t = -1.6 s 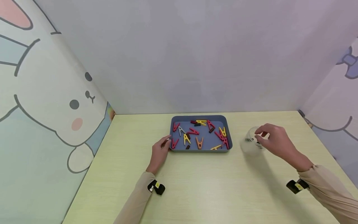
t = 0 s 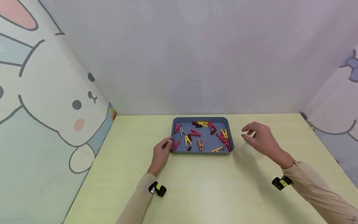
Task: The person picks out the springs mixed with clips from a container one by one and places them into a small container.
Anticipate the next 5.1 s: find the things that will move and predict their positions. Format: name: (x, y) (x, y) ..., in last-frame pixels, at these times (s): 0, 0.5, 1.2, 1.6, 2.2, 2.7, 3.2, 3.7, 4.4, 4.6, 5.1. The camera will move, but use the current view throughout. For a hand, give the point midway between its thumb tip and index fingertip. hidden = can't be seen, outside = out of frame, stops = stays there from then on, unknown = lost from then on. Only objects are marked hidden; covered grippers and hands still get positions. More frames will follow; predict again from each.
right hand: (244, 135) (241, 135) (235, 134) (231, 134) (225, 133) (223, 133) (219, 133) (217, 133) (215, 134) stops

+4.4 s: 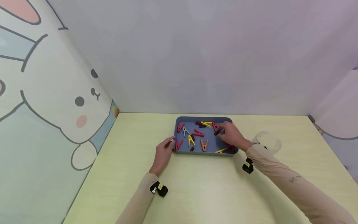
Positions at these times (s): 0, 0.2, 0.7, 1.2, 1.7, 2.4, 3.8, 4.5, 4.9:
small dark metal spring: (217, 133) (217, 133) (217, 131) (217, 132) (218, 132) (220, 131) (224, 132) (226, 134) (227, 135)
right hand: (218, 135) (217, 135) (216, 135) (217, 136) (217, 136) (218, 135) (222, 135) (225, 137) (226, 137)

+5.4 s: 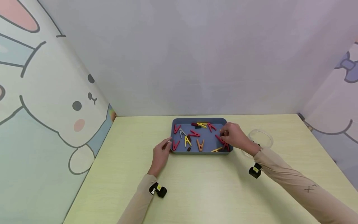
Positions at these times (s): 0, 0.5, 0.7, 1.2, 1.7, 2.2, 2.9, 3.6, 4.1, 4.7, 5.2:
small dark metal spring: (223, 134) (224, 134) (224, 135) (226, 136) (229, 137) (233, 137) (237, 137) (243, 136) (248, 136) (254, 137) (256, 135)
right hand: (222, 137) (222, 137) (223, 138) (225, 139) (227, 140) (231, 139) (237, 139) (243, 139) (248, 139) (253, 139) (256, 139)

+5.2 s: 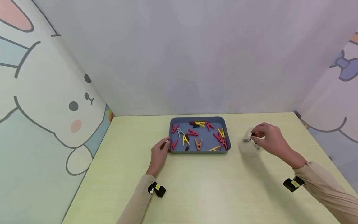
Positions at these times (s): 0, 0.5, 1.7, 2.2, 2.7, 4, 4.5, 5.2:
small dark metal spring: (253, 134) (256, 137) (250, 152) stops
right hand: (254, 138) (256, 139) (259, 139) (257, 138) (255, 137) (240, 134) (236, 134) (230, 135)

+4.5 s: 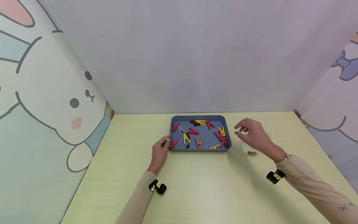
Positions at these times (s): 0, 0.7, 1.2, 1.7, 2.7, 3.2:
right hand: (237, 132) (231, 134) (226, 134) (221, 136) (211, 140) (206, 140)

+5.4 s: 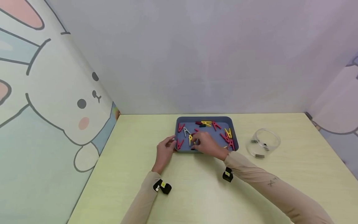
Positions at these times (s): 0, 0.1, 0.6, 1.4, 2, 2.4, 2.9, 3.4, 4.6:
small dark metal spring: (193, 148) (193, 148) (193, 148) (193, 144) (192, 144) (192, 144) (193, 143) (195, 142) (201, 142)
right hand: (192, 148) (191, 148) (191, 149) (192, 148) (196, 147) (195, 147) (195, 146) (195, 145) (200, 144)

